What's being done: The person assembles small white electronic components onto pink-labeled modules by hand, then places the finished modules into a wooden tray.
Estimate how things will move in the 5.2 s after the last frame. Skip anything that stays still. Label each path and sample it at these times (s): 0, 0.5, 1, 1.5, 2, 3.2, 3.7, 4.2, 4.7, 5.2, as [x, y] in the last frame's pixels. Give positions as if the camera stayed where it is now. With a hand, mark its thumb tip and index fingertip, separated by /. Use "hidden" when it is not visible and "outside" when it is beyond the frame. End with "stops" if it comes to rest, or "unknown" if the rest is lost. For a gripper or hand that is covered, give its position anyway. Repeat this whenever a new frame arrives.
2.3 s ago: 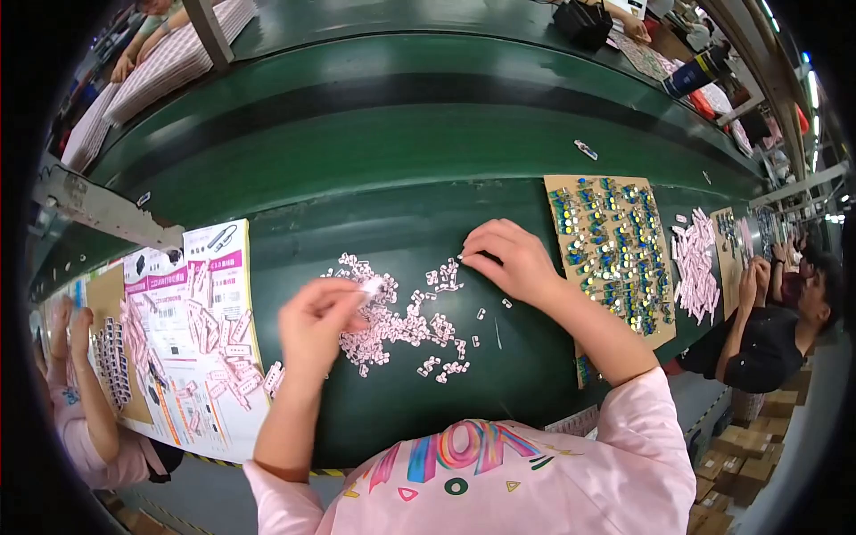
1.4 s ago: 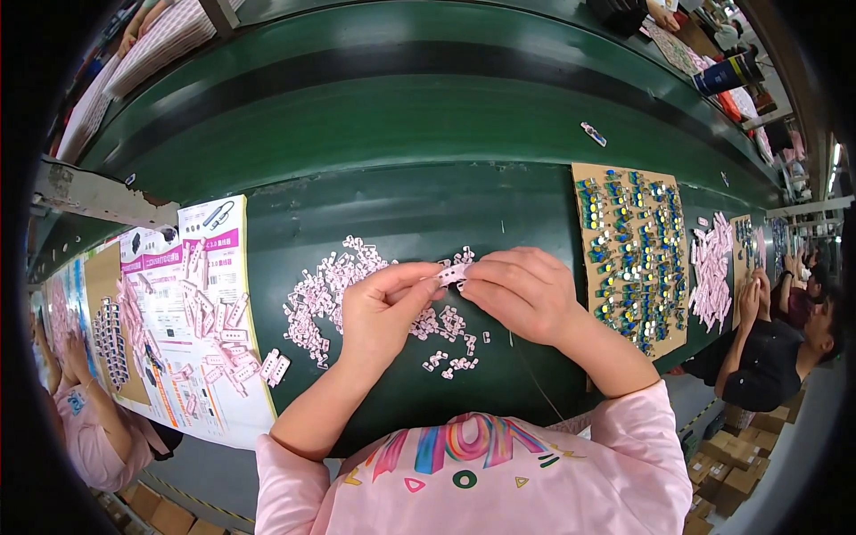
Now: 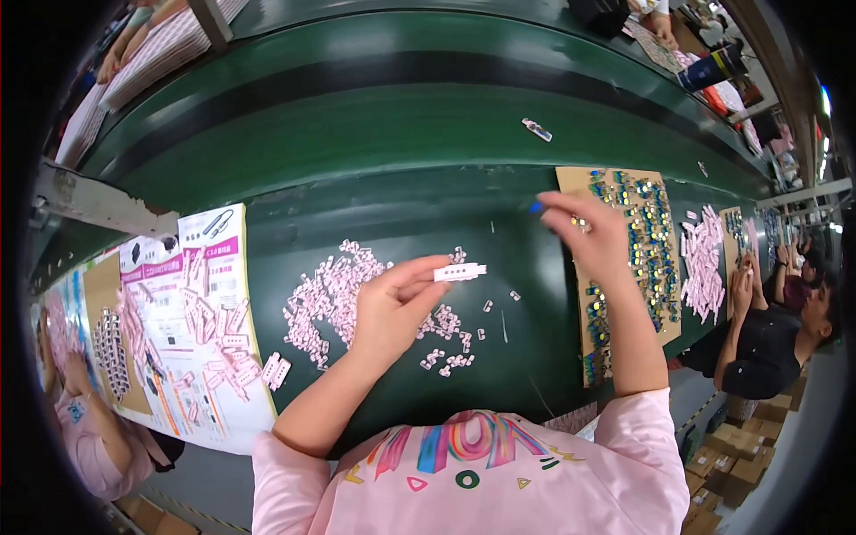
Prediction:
pink plastic shell: [459, 273] [446, 276] [451, 280] [437, 264] [202, 203] stops
pink plastic shell: hidden hidden hidden hidden hidden [244, 371] [264, 331] [293, 345] [390, 353] [450, 318]
small green circuit board: [539, 207] [452, 275] [453, 280] [442, 262] [201, 204] stops
left hand: [442, 293]/[444, 261] [444, 297]/[450, 265] [438, 290]/[446, 267] [428, 273]/[440, 255] [278, 210]/[270, 194] [274, 331]/[272, 318] [304, 307]/[298, 285] [335, 316]/[328, 288] [402, 331]/[401, 302] [409, 319]/[408, 286]
right hand: [545, 219]/[545, 200] [476, 286]/[474, 272] [475, 281]/[471, 267] [459, 275]/[448, 248] [492, 254]/[481, 230] [361, 372]/[348, 364] [358, 369]/[348, 366] [368, 348]/[355, 342] [428, 313]/[421, 299] [583, 197]/[584, 181]

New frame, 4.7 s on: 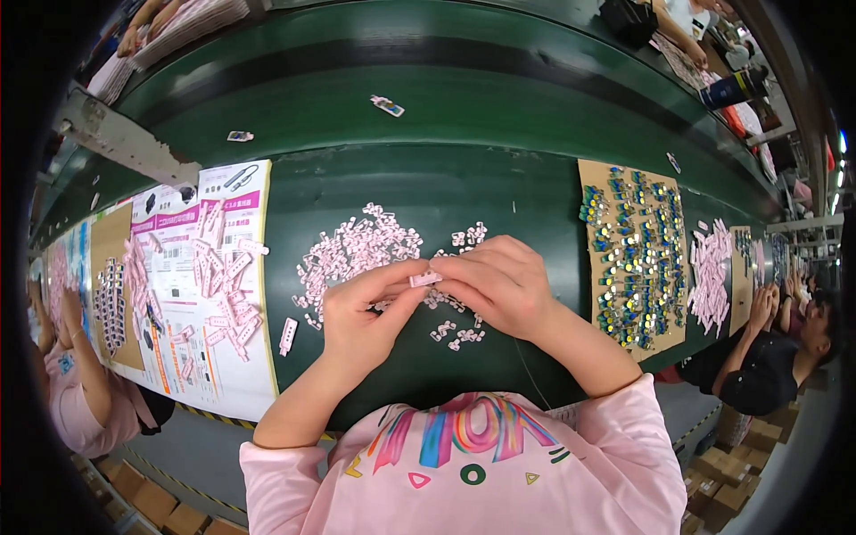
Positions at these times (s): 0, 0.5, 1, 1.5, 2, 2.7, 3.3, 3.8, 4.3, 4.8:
pink plastic shell: [425, 280] [508, 255] [474, 250] [421, 252] [425, 242] [335, 110] [261, 115] stops
small green circuit board: hidden hidden [553, 200] [425, 253] [425, 242] [334, 110] [260, 115] stops
left hand: [418, 297]/[420, 266] [425, 287]/[428, 254] [427, 286]/[430, 254] [433, 284]/[441, 258] [417, 262]/[427, 244] [347, 110]/[343, 97] [226, 216]/[218, 218] [234, 195]/[230, 196] [223, 204]/[228, 191] [422, 269]/[438, 245]
right hand: [447, 281]/[442, 264] [602, 191]/[604, 175] [552, 217]/[553, 197] [467, 272]/[461, 256] [451, 263]/[442, 248] [460, 261]/[458, 255] [471, 259]/[466, 252] [466, 264]/[462, 255] [463, 265]/[461, 260] [462, 267]/[456, 258]

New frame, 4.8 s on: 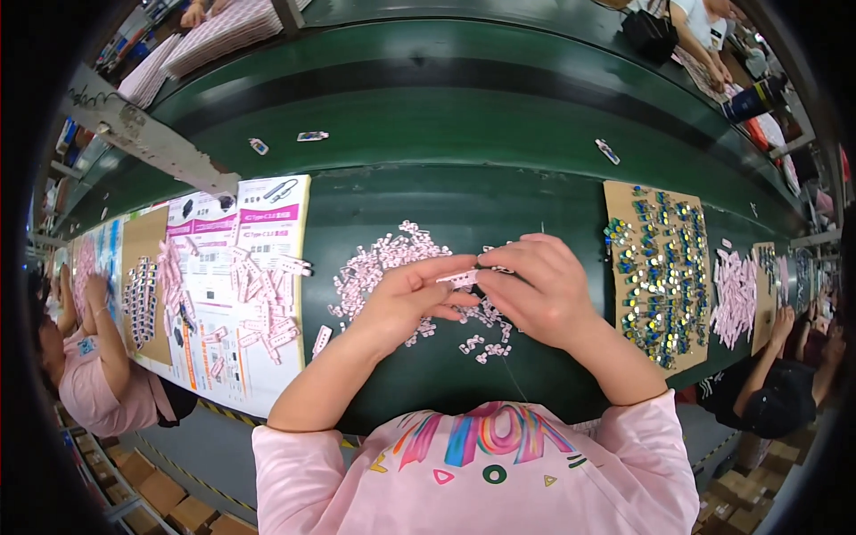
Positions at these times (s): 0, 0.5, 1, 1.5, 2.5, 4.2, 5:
pink plastic shell: [459, 280] [479, 273] [503, 270] [503, 263] [501, 274] [331, 142] [311, 143]
small green circuit board: hidden hidden hidden hidden [504, 274] [330, 142] [311, 143]
left hand: [456, 284]/[471, 262] [460, 297]/[465, 268] [467, 290]/[473, 266] [458, 290]/[460, 259] [483, 299]/[486, 267] [328, 144]/[325, 138] [445, 261]/[450, 248]
right hand: [493, 283]/[488, 275] [497, 285]/[493, 275] [509, 282]/[502, 273] [617, 216]/[618, 206] [516, 291]/[514, 273] [537, 312]/[528, 304] [511, 287]/[509, 281]

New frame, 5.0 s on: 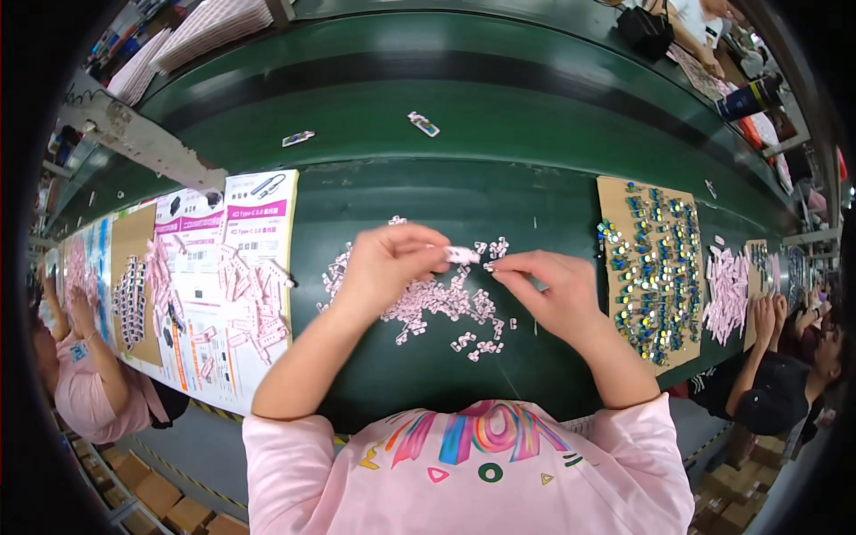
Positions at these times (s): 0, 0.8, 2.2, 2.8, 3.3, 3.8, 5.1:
pink plastic shell: [461, 254] [533, 257] [498, 257] [501, 252] [363, 134] [243, 141] [243, 141]
small green circuit board: hidden hidden [503, 257] [501, 252] [362, 134] [243, 141] [243, 141]
left hand: [435, 257]/[440, 243] [470, 286]/[476, 261] [469, 288]/[479, 259] [466, 265]/[479, 253] [343, 127]/[335, 119] [282, 272]/[287, 258] [185, 322]/[180, 314]
right hand: [504, 283]/[501, 277] [504, 280]/[505, 273] [505, 282]/[502, 268] [492, 269]/[485, 249] [483, 269]/[471, 256] [481, 266]/[471, 262] [500, 254]/[488, 245]

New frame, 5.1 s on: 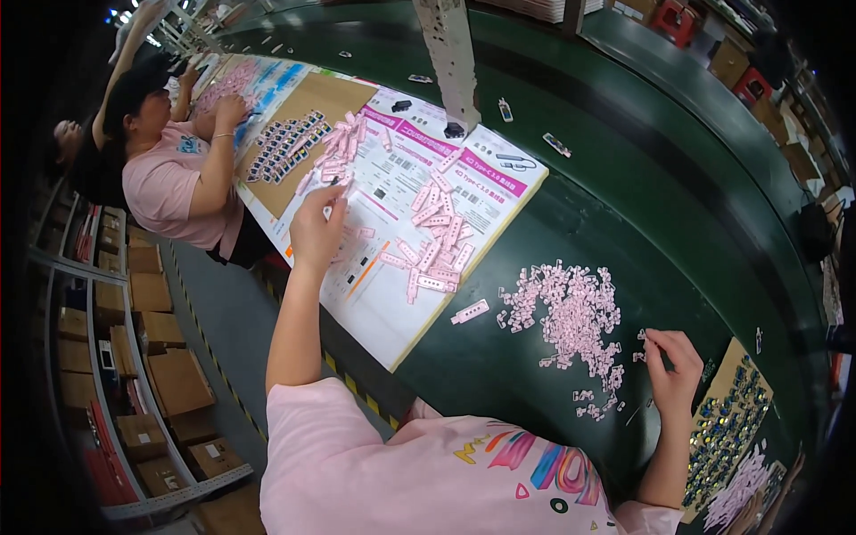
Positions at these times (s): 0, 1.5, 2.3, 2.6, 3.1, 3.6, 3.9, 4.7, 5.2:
pink plastic shell: hidden [671, 339] [675, 342] [687, 345] [694, 343] [685, 335] [684, 339] [665, 341] [664, 343]
small green circuit board: [706, 366] [706, 366] [706, 366] [706, 366] [689, 348] [695, 335] [688, 343] [651, 345] [653, 344]
small green circuit board: [711, 371] [711, 371] [711, 371] [711, 371] [703, 359] [695, 348] [690, 341] [680, 362] [680, 362]
left hand: [342, 205]/[340, 195] [604, 341]/[616, 332] [599, 347]/[616, 330] [600, 346]/[619, 328] [597, 338]/[613, 319] [594, 338]/[612, 318] [595, 340]/[614, 321] [606, 350]/[624, 334] [607, 344]/[623, 333]
right hand: [649, 347]/[648, 336] [628, 349]/[631, 344] [631, 353]/[636, 347] [651, 356]/[657, 348] [687, 364]/[697, 352] [691, 347]/[701, 332] [684, 356]/[693, 342] [633, 361]/[640, 349] [633, 358]/[636, 347]

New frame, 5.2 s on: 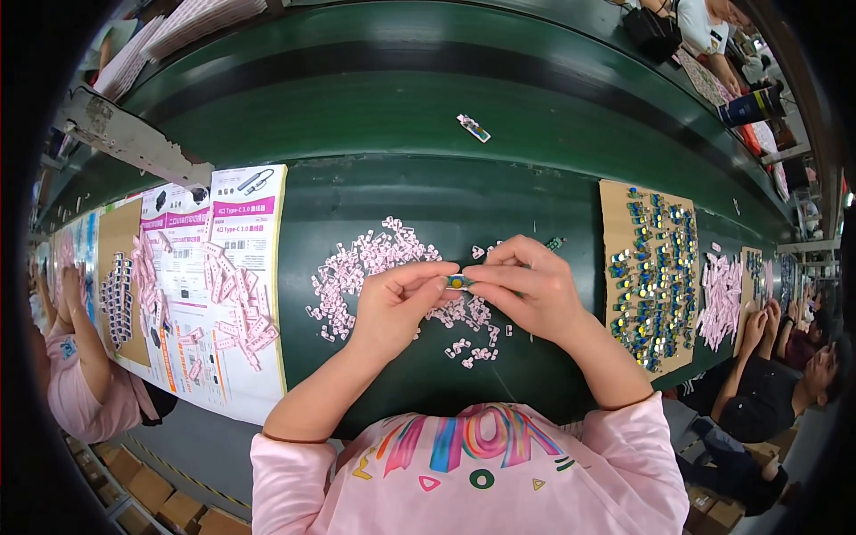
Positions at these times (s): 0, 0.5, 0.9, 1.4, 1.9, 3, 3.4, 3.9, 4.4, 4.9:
pink plastic shell: [457, 282] [460, 255] [307, 140] [248, 145] stops
pink plastic shell: hidden hidden hidden hidden [276, 189] [438, 272] [447, 267] [450, 272] stops
small green circuit board: [459, 282] [462, 254] [312, 139] [248, 145] stops
small green circuit board: [554, 243] [554, 243] [554, 243] [554, 243] [554, 243] [536, 251] [529, 254] [459, 277] stops
left hand: [443, 289]/[454, 267] [438, 250]/[450, 238] [310, 132]/[297, 121] [205, 239]/[208, 221] [271, 205]/[273, 191] [419, 295]/[426, 264] [429, 286]/[436, 253] [439, 291]/[448, 261] [444, 292]/[457, 263] [433, 279]/[452, 260]
right hand: [482, 284]/[475, 274] [473, 262]/[466, 240] [465, 282]/[458, 278] [478, 277]/[475, 274] [480, 275]/[478, 271] [523, 267]/[518, 253] [543, 264]/[538, 248] [477, 294]/[471, 267] [476, 287]/[474, 271] [471, 284]/[466, 270]

